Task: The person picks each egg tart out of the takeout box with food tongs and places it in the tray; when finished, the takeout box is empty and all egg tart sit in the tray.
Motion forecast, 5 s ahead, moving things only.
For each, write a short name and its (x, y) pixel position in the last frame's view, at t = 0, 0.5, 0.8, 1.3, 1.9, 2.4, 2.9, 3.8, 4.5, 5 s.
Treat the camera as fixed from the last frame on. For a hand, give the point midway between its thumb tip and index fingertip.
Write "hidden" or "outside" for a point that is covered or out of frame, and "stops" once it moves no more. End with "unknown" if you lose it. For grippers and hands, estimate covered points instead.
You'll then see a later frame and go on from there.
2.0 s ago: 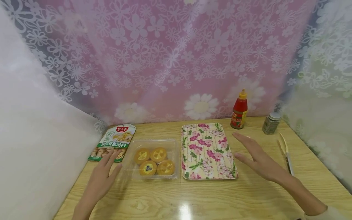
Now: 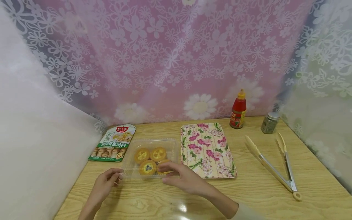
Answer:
right hand: (163, 172) (151, 178) (146, 180) (138, 181) (135, 179) (132, 179) (125, 180) (124, 179) (124, 182) (124, 183)

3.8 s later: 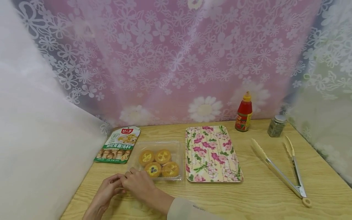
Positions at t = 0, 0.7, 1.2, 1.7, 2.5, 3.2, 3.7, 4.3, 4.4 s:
right hand: (129, 181) (129, 184) (129, 185) (129, 185) (128, 182) (129, 180) (134, 169) (147, 151) (150, 148)

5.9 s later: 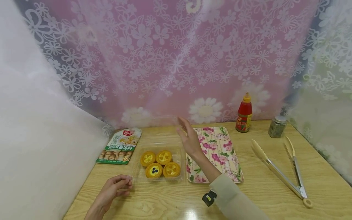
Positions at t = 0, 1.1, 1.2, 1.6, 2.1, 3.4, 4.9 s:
left hand: (136, 178) (136, 178) (136, 178) (136, 178) (136, 176) (135, 172) (135, 170)
right hand: (181, 121) (185, 138) (185, 137) (186, 139) (192, 136) (277, 139) (287, 159)

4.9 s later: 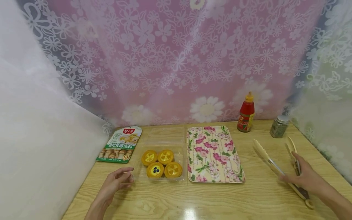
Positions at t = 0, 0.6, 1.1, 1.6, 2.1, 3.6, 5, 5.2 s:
metal food tongs with cream tips: (286, 167) (286, 168) (285, 166) (284, 165) (282, 166) (257, 159) (200, 160) (195, 161)
right hand: (290, 159) (289, 161) (291, 161) (290, 162) (289, 163) (260, 156) (206, 159) (200, 159)

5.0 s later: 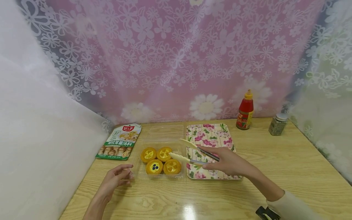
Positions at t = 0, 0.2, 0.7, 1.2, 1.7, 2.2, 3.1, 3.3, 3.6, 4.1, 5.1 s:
metal food tongs with cream tips: (199, 157) (194, 158) (185, 157) (183, 157) (181, 156) (180, 156) (180, 157) (180, 157) (180, 156) (182, 152) (199, 134)
egg tart with yellow fruit topping: (164, 154) (164, 154) (164, 154) (164, 154) (164, 154) (164, 154) (165, 153) (165, 153) (164, 152) (164, 147) (181, 127)
right hand: (204, 156) (199, 156) (190, 156) (186, 156) (183, 155) (182, 156) (183, 162) (182, 160) (182, 157) (184, 152) (202, 134)

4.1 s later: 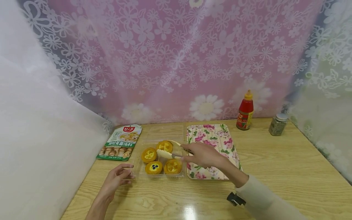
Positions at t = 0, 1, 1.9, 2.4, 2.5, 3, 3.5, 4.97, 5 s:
metal food tongs with cream tips: (182, 153) (199, 134) (212, 132) (213, 135) (213, 135) (212, 137) (211, 136) (209, 135) (209, 135)
egg tart with yellow fruit topping: (164, 147) (181, 127) (197, 124) (200, 129) stops
right hand: (184, 152) (202, 134) (215, 131) (216, 135) (216, 136) (215, 136) (215, 136) (213, 135) (212, 135)

